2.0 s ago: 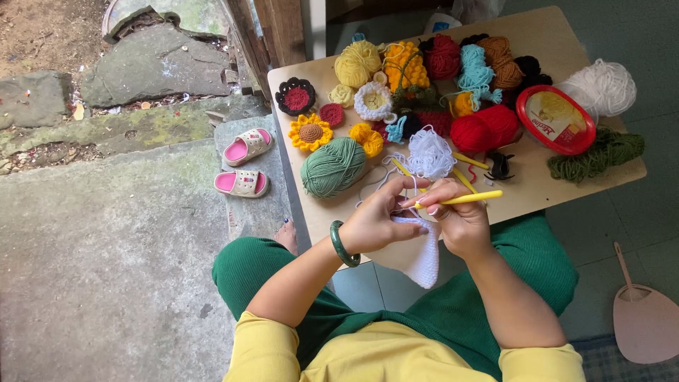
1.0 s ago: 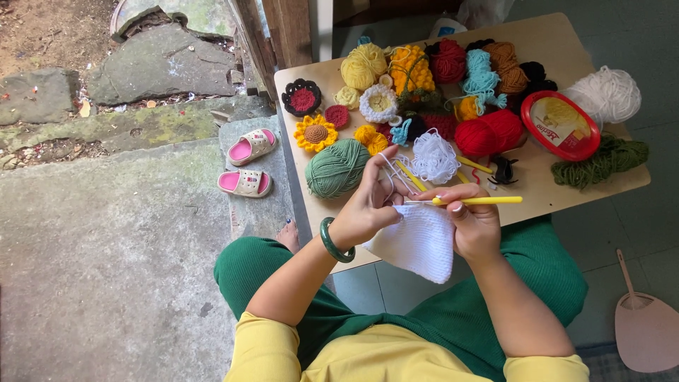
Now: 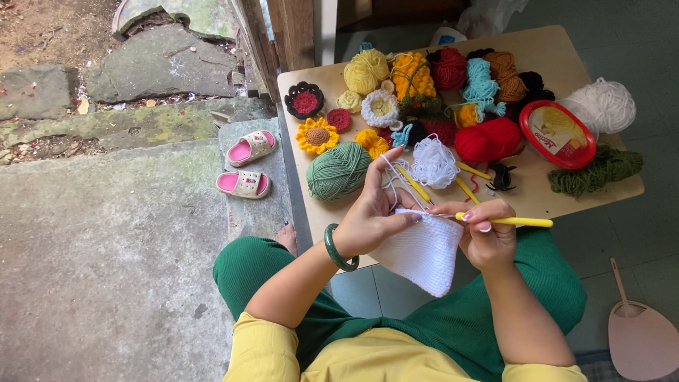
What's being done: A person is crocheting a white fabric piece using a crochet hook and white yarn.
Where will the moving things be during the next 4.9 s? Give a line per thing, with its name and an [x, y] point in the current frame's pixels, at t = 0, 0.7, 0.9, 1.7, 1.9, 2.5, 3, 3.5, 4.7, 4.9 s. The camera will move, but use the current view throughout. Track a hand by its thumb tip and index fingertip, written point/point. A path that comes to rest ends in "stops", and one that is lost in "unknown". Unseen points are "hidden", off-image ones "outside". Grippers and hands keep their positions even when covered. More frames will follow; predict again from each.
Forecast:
yellow crochet hook: [494, 220] [493, 238] [478, 249] [451, 252] [465, 259] [488, 257] [493, 245] [495, 253] [485, 227] [471, 230]
white crocheted fabric piece: [422, 251] [426, 254] [422, 250] [424, 231] [421, 257] [414, 254] [417, 259] [408, 270] [410, 269] [411, 261]
left hand: [420, 221]/[401, 146] [416, 224]/[405, 159] [412, 217]/[404, 162] [430, 217]/[389, 157] [427, 232]/[411, 168] [421, 228]/[408, 151] [423, 235]/[420, 162] [419, 249]/[434, 185] [419, 245]/[434, 188] [418, 239]/[424, 180]
right hand: [488, 225]/[474, 218] [467, 241]/[457, 233] [446, 245]/[440, 236] [431, 234]/[431, 234] [438, 250]/[439, 251] [458, 256]/[452, 246] [474, 254]/[461, 243] [477, 264]/[461, 258] [478, 236]/[463, 232] [456, 233]/[441, 232]

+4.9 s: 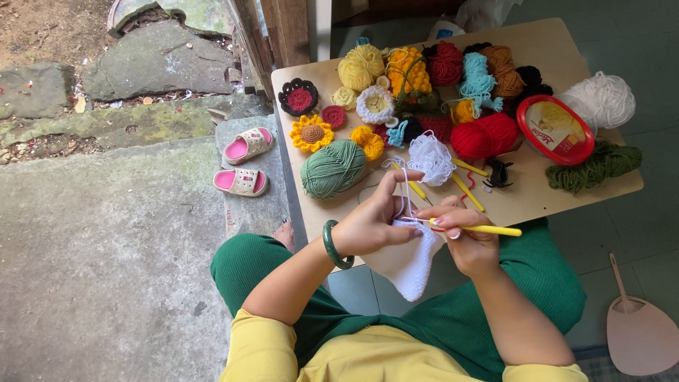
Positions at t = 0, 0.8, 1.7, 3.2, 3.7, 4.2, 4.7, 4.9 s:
yellow crochet hook: [467, 227] [468, 213] [446, 205] [419, 171] [404, 158] [422, 178] [425, 189] [428, 189]
white crocheted fabric piece: [407, 259] [420, 257] [415, 245] [398, 214] [395, 209] [400, 216] [404, 236] [406, 237]
left hand: [415, 237]/[420, 177] [420, 232]/[422, 180] [407, 222]/[413, 181] [388, 184]/[384, 186] [377, 180]/[372, 178] [391, 192]/[380, 190] [391, 226]/[386, 203] [394, 227]/[392, 205]
right hand: [452, 230]/[437, 230] [456, 215]/[445, 215] [430, 208]/[420, 203] [403, 198]/[406, 176] [417, 197]/[419, 186] [416, 190]/[410, 191] [421, 191]/[411, 191] [425, 190]/[415, 191]

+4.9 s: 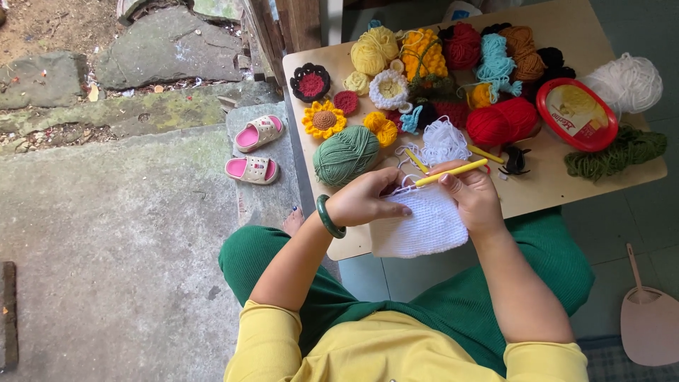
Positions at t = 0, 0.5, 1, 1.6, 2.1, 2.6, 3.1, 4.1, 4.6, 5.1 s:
yellow crochet hook: [445, 174] [447, 177] [449, 181] [462, 173] [464, 175] [453, 205] [461, 201] [449, 188] [522, 211] [454, 193]
white crocheted fabric piece: [421, 223] [421, 223] [421, 227] [429, 224] [429, 229] [409, 242] [412, 230] [409, 209] [450, 180] [416, 186]
left hand: [409, 213]/[407, 191] [407, 213]/[409, 193] [411, 187]/[408, 195] [407, 183]/[403, 192] [414, 182]/[406, 189] [408, 181]/[404, 188] [403, 169]/[399, 178] [397, 169]/[380, 186] [364, 191]/[351, 195] [418, 196]/[407, 177]
right hand: [442, 176]/[431, 176] [443, 177]/[432, 177] [447, 182]/[430, 184] [462, 170]/[445, 175] [464, 171]/[450, 175] [434, 211]/[434, 204] [444, 199]/[429, 197] [422, 185]/[413, 184] [474, 206]/[469, 196] [420, 194]/[419, 186]

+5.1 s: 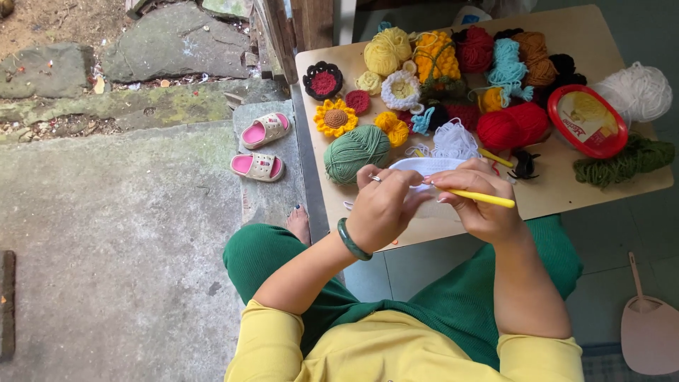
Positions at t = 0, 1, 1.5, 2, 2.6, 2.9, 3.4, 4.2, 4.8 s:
yellow crochet hook: [469, 194] [504, 203] [502, 201] [491, 205] [506, 200] [515, 205] [517, 222] [507, 247] [513, 237]
white crocheted fabric piece: [430, 186] [457, 215] [443, 227] [433, 232] [434, 235] [434, 243] [436, 239] [435, 241] [442, 239]
left hand: [431, 196]/[422, 177] [449, 200]/[449, 172] [448, 203]/[456, 162] [441, 205]/[455, 167] [441, 202]/[454, 170] [442, 212]/[460, 184] [442, 212]/[457, 184] [437, 210]/[454, 184] [443, 213]/[461, 183]
right hand: [434, 194]/[433, 186] [466, 199]/[463, 192] [474, 198]/[467, 192] [460, 202]/[462, 197] [485, 199]/[483, 200] [490, 212]/[486, 212] [478, 222]/[471, 215] [468, 235]/[464, 225] [479, 234]/[469, 222]

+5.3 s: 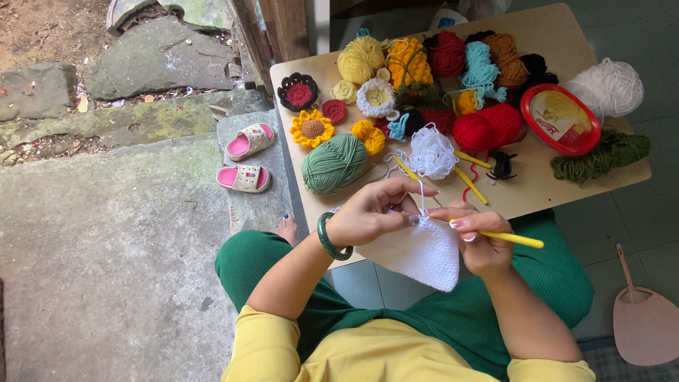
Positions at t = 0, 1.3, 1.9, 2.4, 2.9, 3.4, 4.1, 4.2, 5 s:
yellow crochet hook: [488, 232] [473, 258] [473, 270] [456, 267] [455, 262] [450, 269] [436, 275] [439, 276] [458, 272]
white crocheted fabric piece: [418, 253] [424, 211] [426, 210] [425, 211] [418, 215] [414, 212] [416, 219] [412, 219] [418, 220]
left hand: [417, 223]/[435, 195] [415, 211]/[423, 200] [414, 216]/[427, 212] [413, 209]/[427, 207] [405, 208]/[402, 198] [401, 211]/[406, 209] [406, 217]/[395, 198] [408, 219]/[399, 194] [414, 224]/[402, 194]
right hand: [470, 235]/[454, 229] [440, 253]/[435, 240] [439, 262]/[437, 252] [426, 253]/[427, 244] [421, 252]/[421, 241] [418, 251]/[421, 241] [408, 254]/[412, 246] [412, 253]/[413, 246] [427, 259]/[427, 247]

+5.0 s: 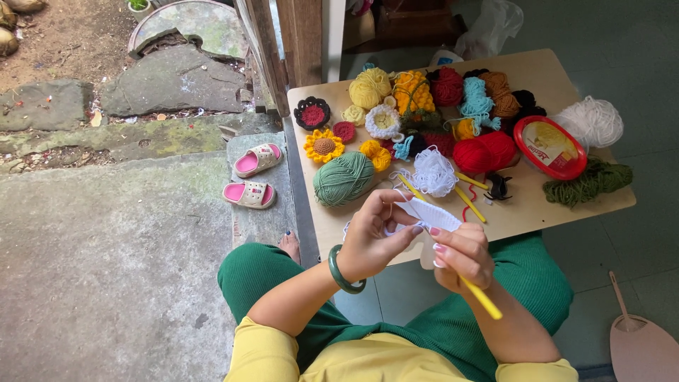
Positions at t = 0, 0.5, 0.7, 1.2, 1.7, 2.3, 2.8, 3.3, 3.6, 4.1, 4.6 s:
yellow crochet hook: [464, 276] [450, 277] [445, 277] [455, 270] [465, 269] [486, 243] [481, 243] [480, 250] [479, 245] [484, 258] [485, 254]
white crocheted fabric piece: [426, 227] [421, 228] [423, 225] [414, 241] [414, 247] [418, 259] [413, 271] [418, 268] [410, 274] [399, 281] [396, 281]
left hand: [423, 231]/[412, 202] [420, 231]/[410, 203] [417, 230]/[408, 207] [420, 229]/[417, 195] [412, 226]/[414, 191] [418, 233]/[420, 194] [417, 247]/[429, 203] [422, 242]/[432, 203] [422, 247]/[438, 202] [410, 255]/[439, 219] [405, 255]/[440, 229]
right hand: [435, 263]/[434, 252] [425, 259]/[422, 254] [425, 250]/[422, 249] [426, 261]/[425, 258] [437, 267]/[433, 255] [471, 247]/[456, 237] [465, 257]/[451, 245] [460, 262]/[446, 248] [463, 257]/[448, 247] [460, 274]/[447, 265] [460, 269]/[443, 259]

